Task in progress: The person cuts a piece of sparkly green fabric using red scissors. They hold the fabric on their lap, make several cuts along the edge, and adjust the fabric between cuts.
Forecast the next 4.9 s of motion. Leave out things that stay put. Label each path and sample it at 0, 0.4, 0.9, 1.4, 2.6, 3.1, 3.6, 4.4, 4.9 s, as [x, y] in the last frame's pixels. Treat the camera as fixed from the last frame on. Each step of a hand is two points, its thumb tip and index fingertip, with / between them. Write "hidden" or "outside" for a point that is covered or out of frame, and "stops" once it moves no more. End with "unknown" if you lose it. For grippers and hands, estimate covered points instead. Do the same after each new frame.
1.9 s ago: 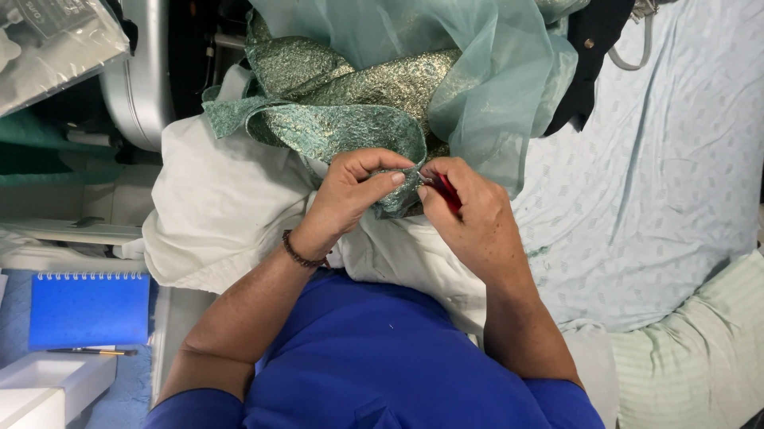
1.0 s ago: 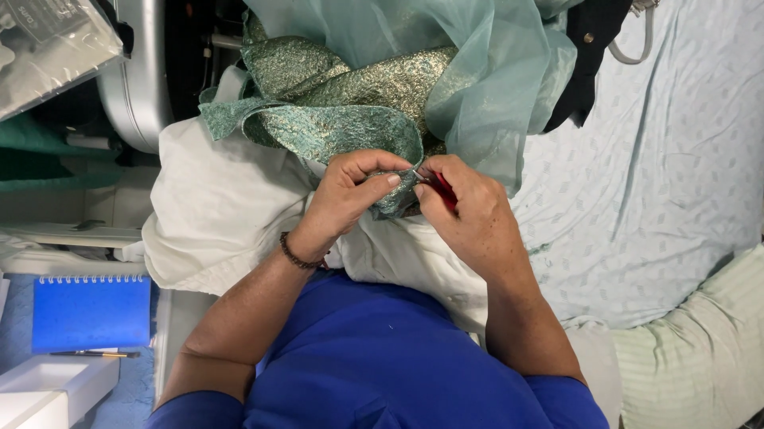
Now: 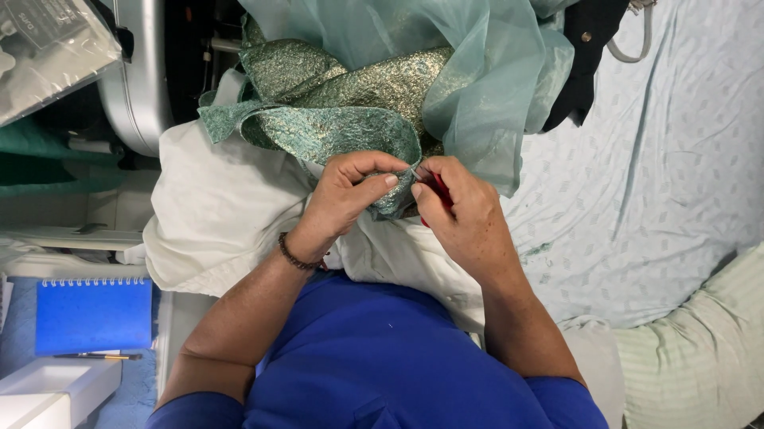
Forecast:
small red scissors: [438, 187] [437, 187] [436, 186] [437, 184] [436, 185] [437, 188] [436, 187] [462, 192] [512, 241]
sparkly green fabric: [355, 126] [353, 127] [353, 126] [352, 127] [353, 127] [353, 127] [351, 128] [360, 120] [371, 127]
left hand: [397, 178]/[407, 164] [396, 177]/[406, 163] [395, 175]/[404, 160] [392, 175]/[402, 156] [394, 180]/[405, 160] [392, 180]/[404, 162] [394, 179]/[406, 160] [399, 181]/[409, 161] [409, 183]/[407, 182]
right hand: [420, 186]/[419, 175] [420, 186]/[418, 173] [421, 186]/[420, 176] [420, 183]/[419, 172] [421, 183]/[420, 174] [417, 186]/[416, 178] [417, 184]/[416, 174] [437, 184]/[446, 179] [482, 251]/[493, 194]

